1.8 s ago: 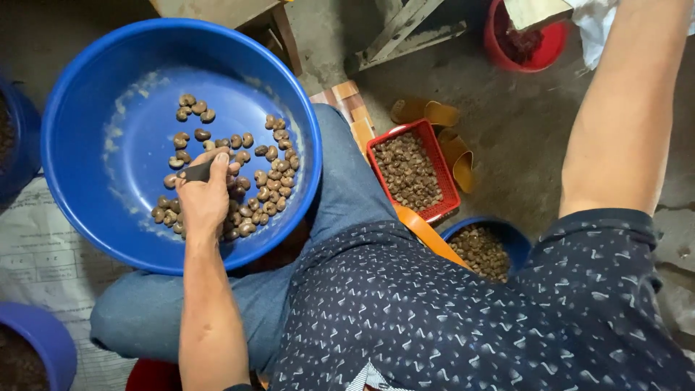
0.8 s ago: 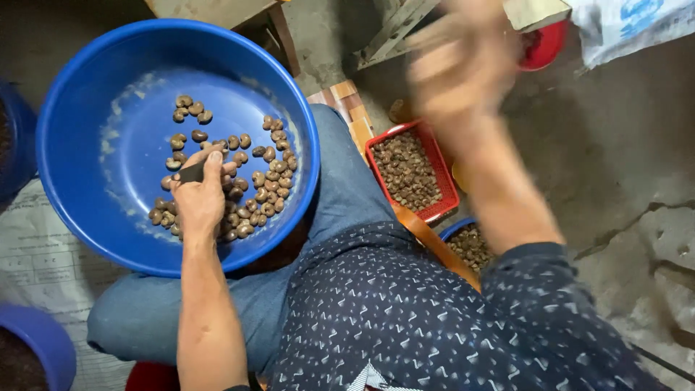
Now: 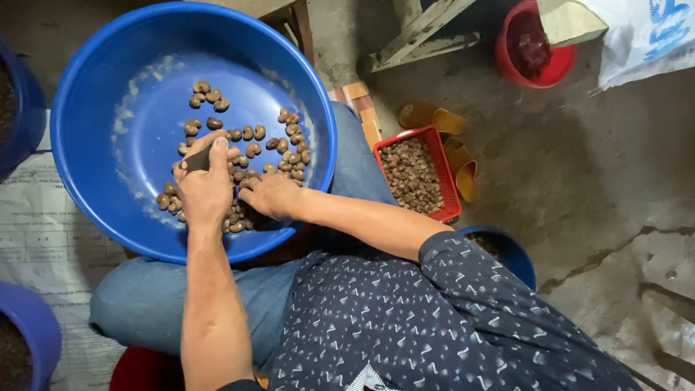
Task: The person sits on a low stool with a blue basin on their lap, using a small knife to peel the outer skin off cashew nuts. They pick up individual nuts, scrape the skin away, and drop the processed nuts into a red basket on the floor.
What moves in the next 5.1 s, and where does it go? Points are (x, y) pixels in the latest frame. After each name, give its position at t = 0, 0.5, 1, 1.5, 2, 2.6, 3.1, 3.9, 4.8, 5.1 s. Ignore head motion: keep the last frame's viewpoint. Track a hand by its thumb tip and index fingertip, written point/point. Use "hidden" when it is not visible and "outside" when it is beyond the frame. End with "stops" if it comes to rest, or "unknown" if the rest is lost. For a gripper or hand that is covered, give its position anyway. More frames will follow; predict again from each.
small dark-handled knife: (203, 159) (206, 159) (209, 161) (219, 162) (214, 163) (214, 161) stops
left hand: (214, 139)/(222, 132) (220, 142)/(227, 138) (229, 141)/(235, 135) (239, 145)/(244, 137) (235, 144)/(243, 136) (239, 143)/(244, 136) (239, 143)/(242, 136) (234, 143)/(238, 138) stops
right hand: (259, 199)/(248, 193) (262, 191)/(265, 190) (264, 143)/(261, 145) (261, 139)/(250, 133) (260, 140)/(249, 129) (261, 139)/(248, 128) (260, 140)/(248, 132) (258, 141)/(249, 131) (258, 141)/(252, 139) (258, 141)/(253, 140)

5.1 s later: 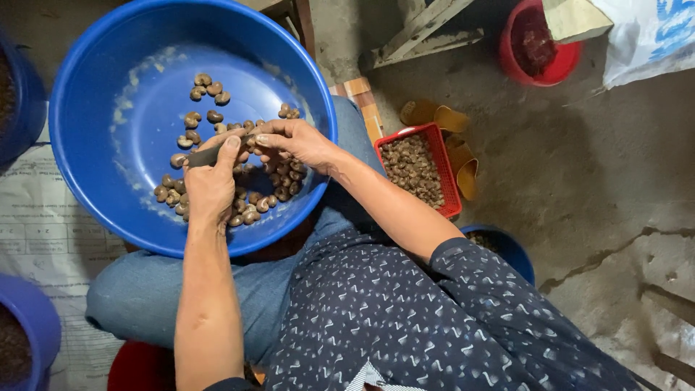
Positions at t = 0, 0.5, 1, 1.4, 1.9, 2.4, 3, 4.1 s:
right hand: (260, 138)/(255, 136) (261, 138)/(257, 133) (261, 135)/(257, 133) (262, 133)/(257, 130) (263, 135)/(258, 130) (266, 139)/(262, 130) (264, 125)/(260, 127) (266, 124)/(263, 130)

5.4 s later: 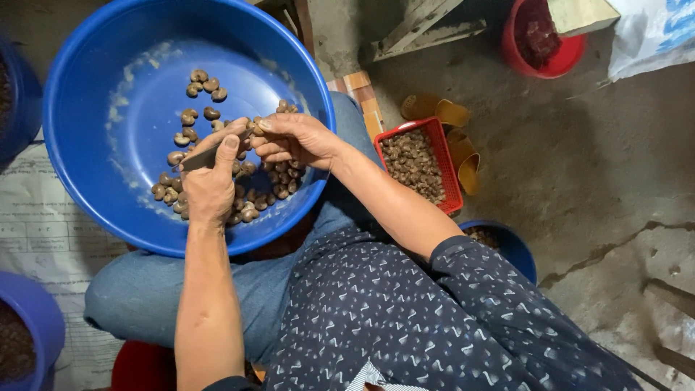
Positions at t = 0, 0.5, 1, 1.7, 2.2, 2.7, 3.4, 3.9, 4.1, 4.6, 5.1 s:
small dark-handled knife: (207, 157) (206, 158) (206, 157) (205, 156) (197, 153) (198, 155) (180, 160) (186, 156) (200, 157) (223, 155) (227, 156)
brown cashew nut: (256, 127) (257, 127) (255, 127) (257, 131) (366, 105) hidden hidden hidden hidden hidden hidden
brown cashew nut: hidden hidden hidden hidden hidden hidden hidden (245, 140) (250, 146) (257, 142) (259, 147)
left hand: (234, 136)/(242, 127) (229, 134)/(241, 126) (227, 136)/(239, 129) (225, 136)/(236, 128) (215, 133)/(226, 127) (219, 137)/(222, 128) (200, 137)/(201, 129) (199, 130)/(206, 123) (220, 134)/(223, 129) (243, 139)/(247, 133) (246, 142)/(251, 139)
right hand: (266, 121)/(262, 126) (264, 121)/(261, 125) (264, 122)/(259, 124) (265, 127)/(263, 128) (371, 103)/(365, 101) (432, 138)/(425, 139) (263, 142)/(254, 138) (248, 145)/(244, 136) (253, 137)/(248, 136) (264, 132)/(255, 124) (259, 146)/(255, 128)

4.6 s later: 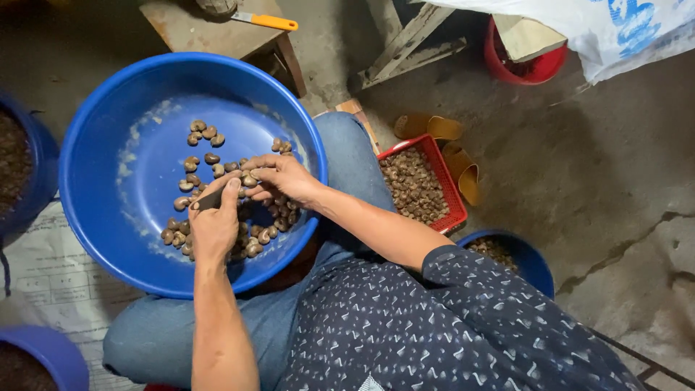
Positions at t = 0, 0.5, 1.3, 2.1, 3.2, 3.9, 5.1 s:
right hand: (254, 170)/(246, 163) (251, 183)/(247, 167) (250, 193)/(243, 170) (250, 193)/(245, 171) (249, 189)/(244, 170) (249, 190)/(245, 171) (253, 183)/(248, 167)

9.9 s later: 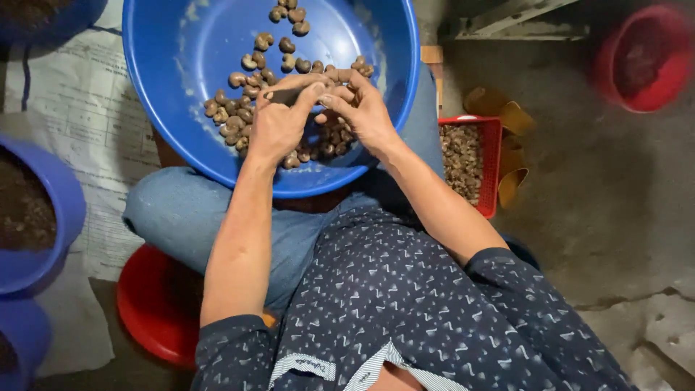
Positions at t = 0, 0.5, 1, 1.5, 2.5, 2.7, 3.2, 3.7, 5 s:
small dark-handled knife: (289, 96) (258, 79) (232, 78) (252, 78) (282, 93) (284, 93) (278, 88) (281, 90) (288, 100)
brown cashew nut: (329, 90) (446, 67) hidden hidden hidden hidden hidden hidden hidden
left hand: (320, 87)/(325, 78) (285, 64)/(287, 53) (263, 59)/(270, 49) (278, 62)/(280, 52) (319, 82)/(324, 78) (321, 81)/(326, 76) (315, 75)/(319, 70) (317, 77)/(320, 71) (324, 86)/(333, 78)
right hand: (325, 97)/(323, 77) (443, 76)/(450, 68) (472, 112)/(472, 108) (319, 116)/(319, 98) (329, 96)/(331, 65) (331, 95)/(333, 65) (333, 96)/(330, 66) (331, 100)/(328, 69) (345, 87)/(332, 70)

